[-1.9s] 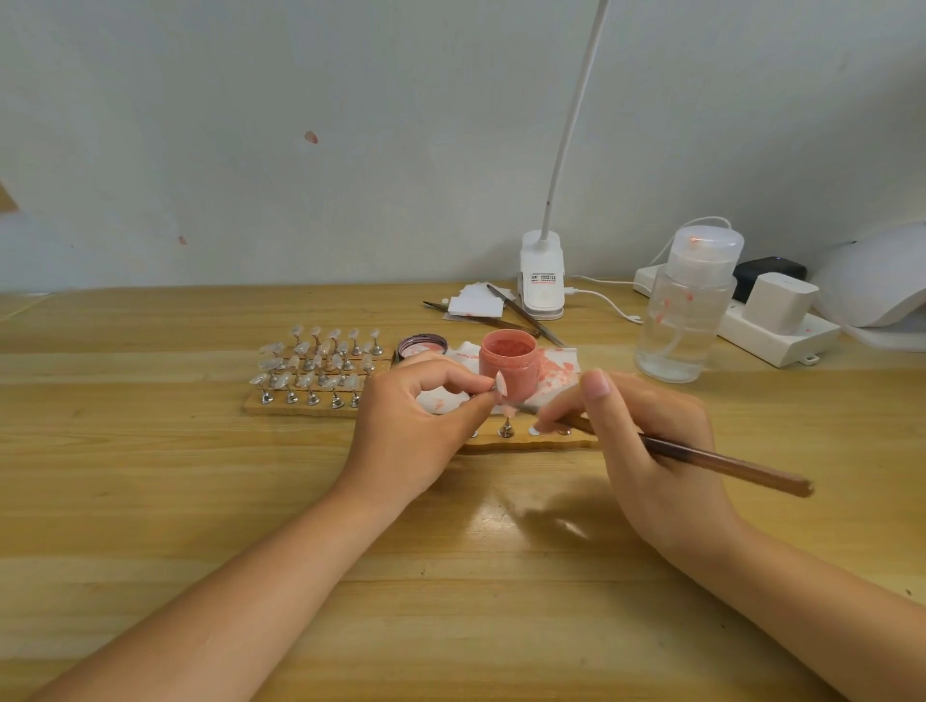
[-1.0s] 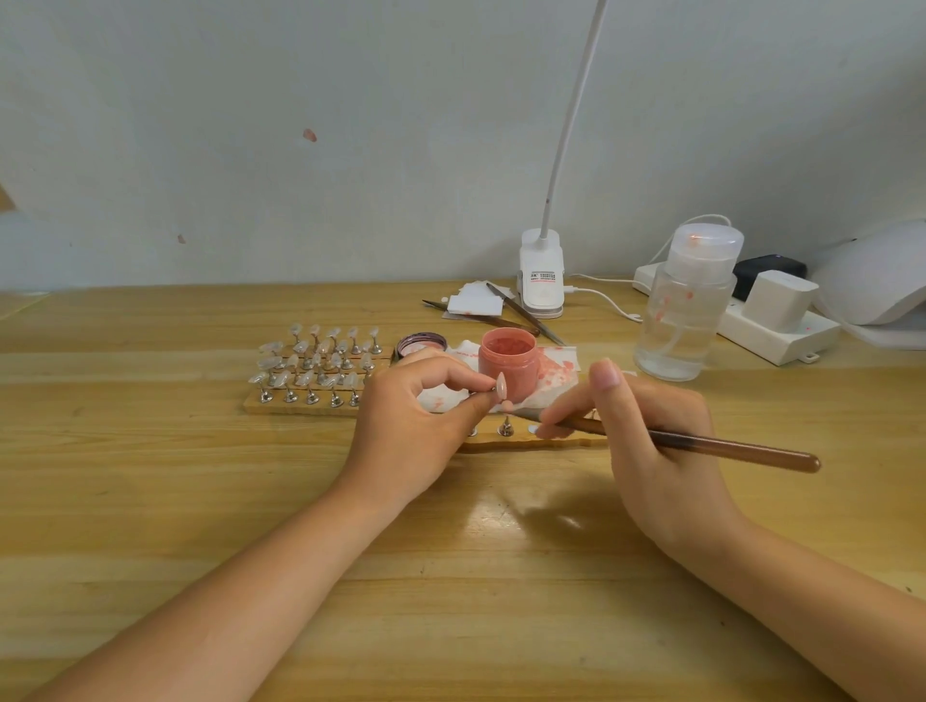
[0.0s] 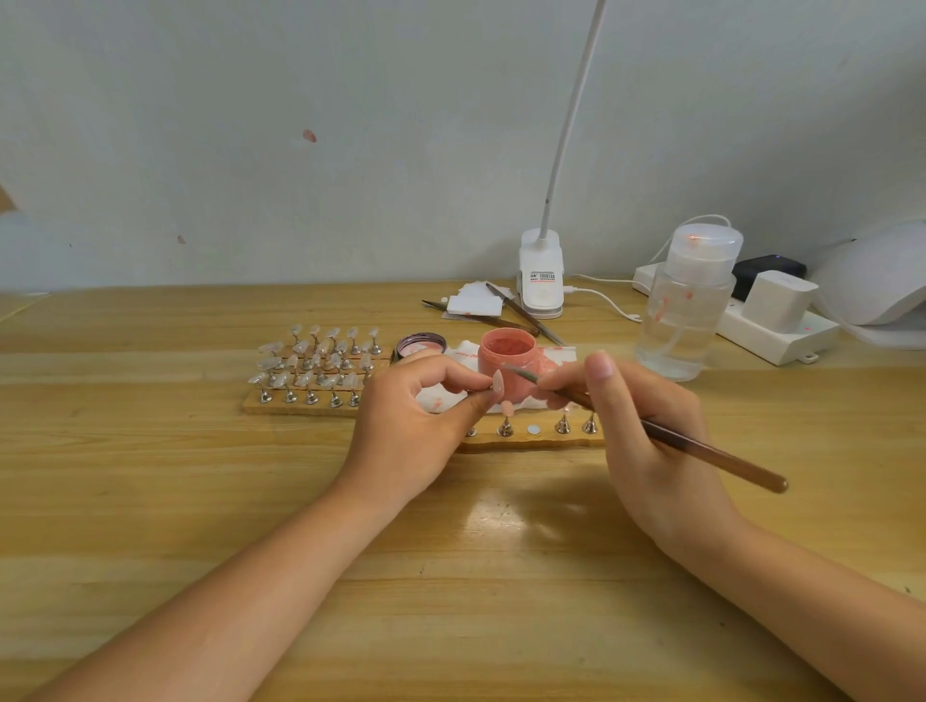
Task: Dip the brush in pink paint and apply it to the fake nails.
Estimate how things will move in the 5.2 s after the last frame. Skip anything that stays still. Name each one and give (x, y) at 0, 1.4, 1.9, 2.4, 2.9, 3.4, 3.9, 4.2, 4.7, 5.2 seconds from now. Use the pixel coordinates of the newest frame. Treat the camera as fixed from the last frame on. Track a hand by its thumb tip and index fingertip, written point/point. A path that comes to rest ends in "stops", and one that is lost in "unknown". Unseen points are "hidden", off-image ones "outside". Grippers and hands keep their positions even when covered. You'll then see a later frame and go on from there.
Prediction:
brown-handled nail brush: (648, 428) (649, 436) (659, 448) (648, 442) (653, 442) (668, 449) (655, 405) (603, 424) (617, 416) (602, 412)
fake nail on metal stand: (498, 384) (494, 381) (492, 382) (494, 383) (495, 382) (500, 382) (502, 383) (516, 393) (535, 389) (535, 415)
left hand: (503, 387)/(501, 386) (512, 388)/(518, 381) (505, 388)/(508, 377) (507, 390)/(514, 383) (501, 386)/(507, 364) (496, 388)/(511, 371) (513, 388)/(525, 379) (527, 405)/(535, 377) (548, 419)/(535, 374) (523, 428)/(511, 392)
right hand: (587, 353)/(534, 394) (598, 361)/(539, 397) (593, 368)/(540, 425) (596, 366)/(542, 416) (597, 364)/(546, 413) (585, 366)/(549, 429) (648, 332)/(584, 346) (502, 422)/(535, 379) (523, 398)/(556, 370) (526, 411)/(543, 395)

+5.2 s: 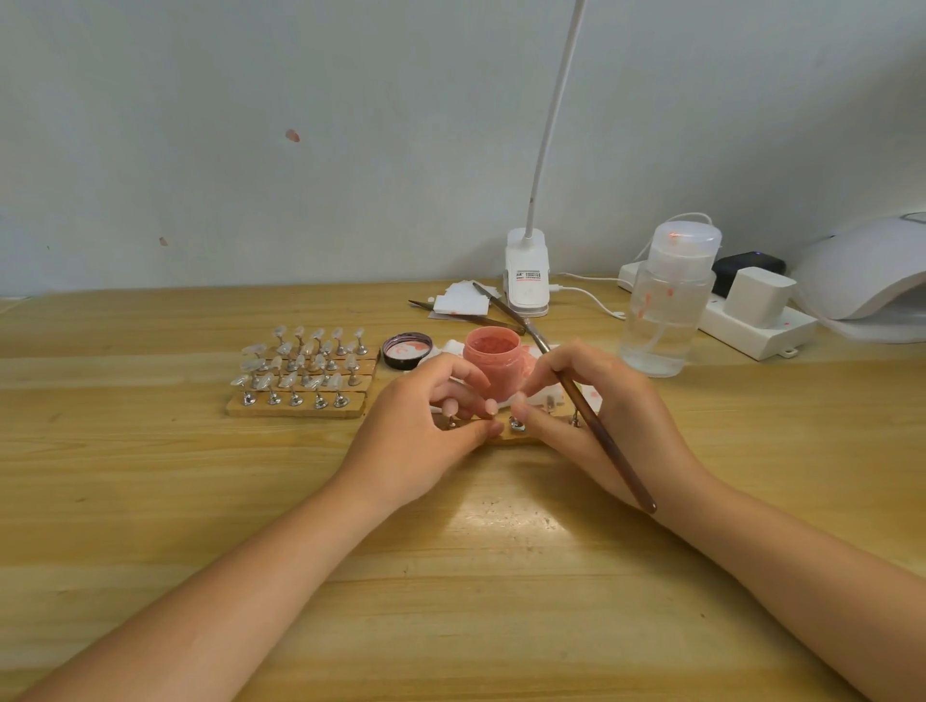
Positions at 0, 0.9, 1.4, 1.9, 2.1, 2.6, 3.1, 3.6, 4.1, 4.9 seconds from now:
brown-handled nail brush: (584, 408) (607, 414) (599, 426) (588, 431) (587, 424) (616, 278) (521, 285) (581, 266) (656, 268) (631, 448)
fake nail on metal stand: (550, 404) (546, 414) (539, 412) (517, 404) (511, 398) (479, 368) (472, 366) (470, 365) (470, 366) (483, 376)
left hand: (508, 426)/(494, 390) (511, 434)/(499, 378) (518, 433)/(499, 369) (522, 422)/(528, 404) (517, 407)/(519, 390) (476, 383)/(491, 370) (469, 377)/(482, 369) (469, 378)/(479, 371) (470, 379)/(480, 369) (474, 384)/(489, 369)
right hand: (509, 408)/(526, 392) (537, 413)/(542, 392) (526, 418)/(535, 398) (505, 416)/(518, 379) (504, 411)/(516, 371) (557, 252)/(528, 292) (461, 302)/(497, 317) (527, 251)/(551, 285) (591, 239)/(599, 277) (558, 366)/(508, 408)

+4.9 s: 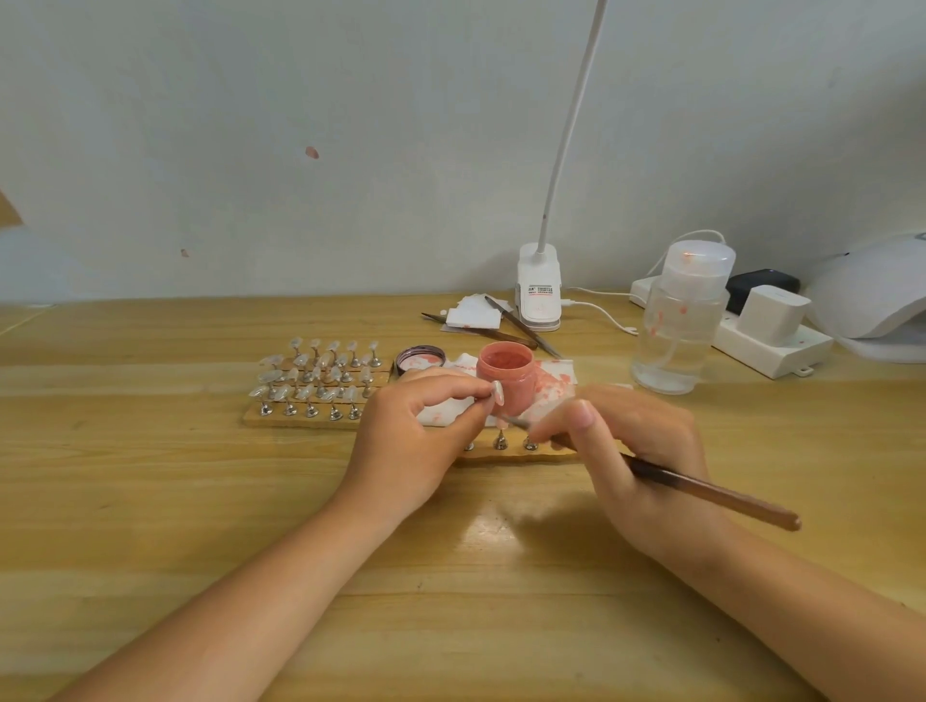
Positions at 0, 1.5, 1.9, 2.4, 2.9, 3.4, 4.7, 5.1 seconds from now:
brown-handled nail brush: (647, 469) (648, 452) (665, 458) (665, 454) (659, 447) (648, 451) (659, 454) (629, 454)
right hand: (575, 386)/(523, 425) (600, 369)/(532, 410) (596, 368)/(537, 421) (594, 373)/(536, 421) (594, 372)/(535, 423) (583, 369)/(538, 391) (579, 373)/(529, 430) (556, 389)/(534, 387)

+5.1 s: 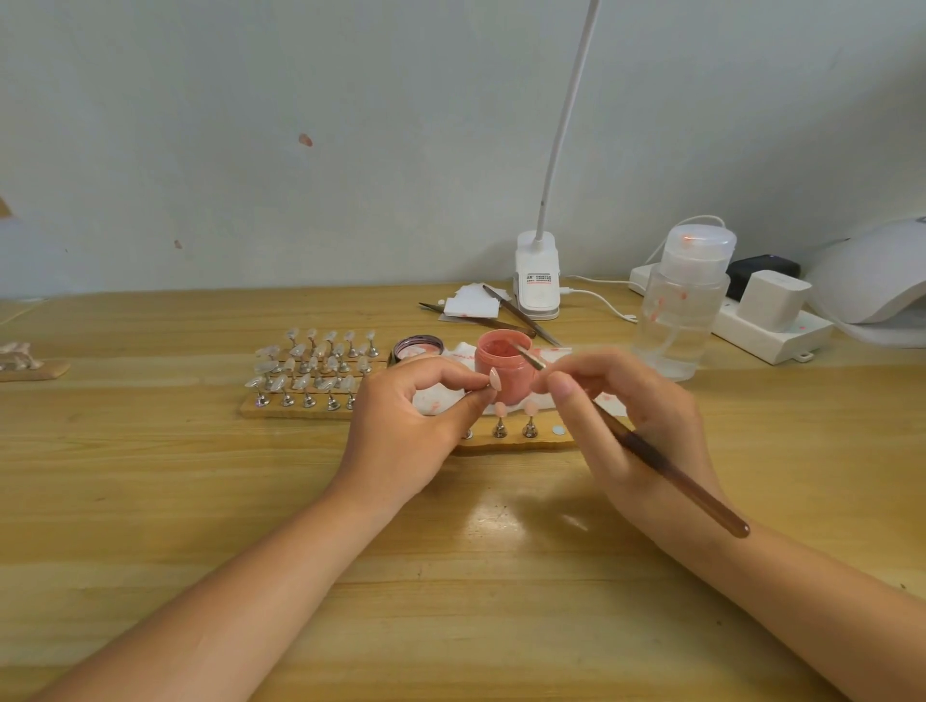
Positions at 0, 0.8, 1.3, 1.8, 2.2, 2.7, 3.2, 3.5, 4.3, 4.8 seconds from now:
brown-handled nail brush: (629, 439) (632, 444) (638, 443) (646, 439) (655, 441) (641, 444) (637, 441) (646, 445) (631, 434) (655, 446)
left hand: (498, 390)/(500, 385) (496, 393)/(502, 383) (496, 393)/(501, 385) (497, 396)/(501, 385) (498, 394)/(502, 386) (497, 394)/(501, 386) (495, 394)/(500, 386) (494, 393)/(499, 385) (492, 384)/(502, 355) (493, 382)/(502, 355)
right hand: (555, 374)/(533, 373) (578, 368)/(535, 410) (586, 359)/(535, 408) (593, 361)/(538, 411) (591, 360)/(537, 421) (577, 364)/(532, 415) (582, 360)/(533, 409) (582, 363)/(534, 420) (574, 358)/(527, 391) (584, 363)/(532, 417)

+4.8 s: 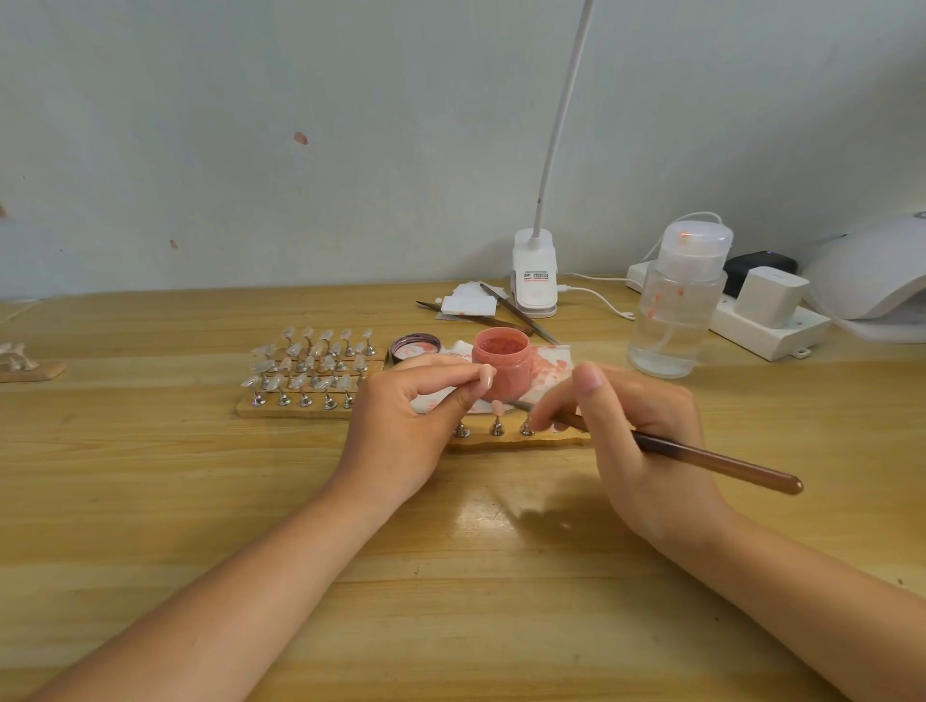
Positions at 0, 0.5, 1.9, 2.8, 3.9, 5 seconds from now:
left hand: (490, 380)/(499, 353) (501, 382)/(510, 371) (483, 386)/(497, 363) (484, 386)/(500, 365) (489, 387)/(499, 361) (491, 389)/(495, 380)
right hand: (580, 360)/(529, 414) (591, 358)/(536, 415) (570, 358)/(529, 415) (572, 359)/(529, 410) (605, 352)/(543, 413) (580, 358)/(530, 413)

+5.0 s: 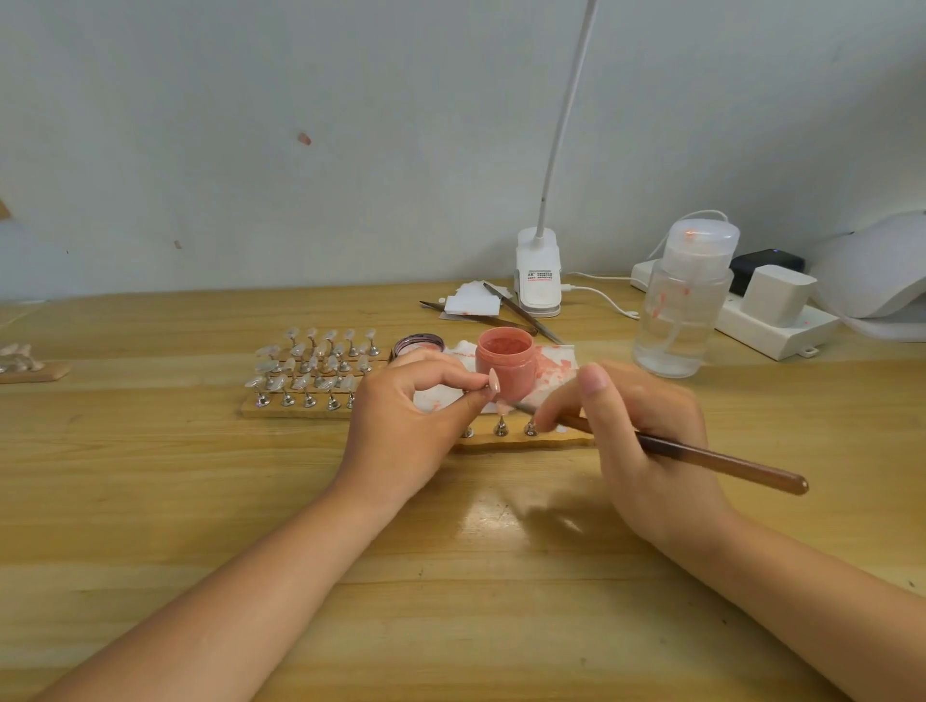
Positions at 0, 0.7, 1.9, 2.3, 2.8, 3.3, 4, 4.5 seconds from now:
brown-handled nail brush: (655, 446) (655, 433) (672, 429) (602, 424) (601, 429) (657, 400) (636, 413) (669, 406)
fake nail on metal stand: (493, 381) (491, 375) (490, 380) (505, 392) (519, 393) (576, 380) (560, 410) (558, 415)
left hand: (495, 389)/(500, 381) (488, 382)/(503, 371) (510, 385)/(524, 381) (521, 401)/(532, 391) (533, 412)/(538, 380) (524, 439)/(516, 385) (519, 438)/(508, 384) (515, 438)/(507, 382)
right hand: (585, 358)/(535, 414) (602, 352)/(547, 390) (611, 343)/(550, 393) (499, 414)/(522, 375) (505, 409)/(530, 379) (561, 389)/(579, 367) (549, 421)/(563, 392) (579, 396)/(596, 379)

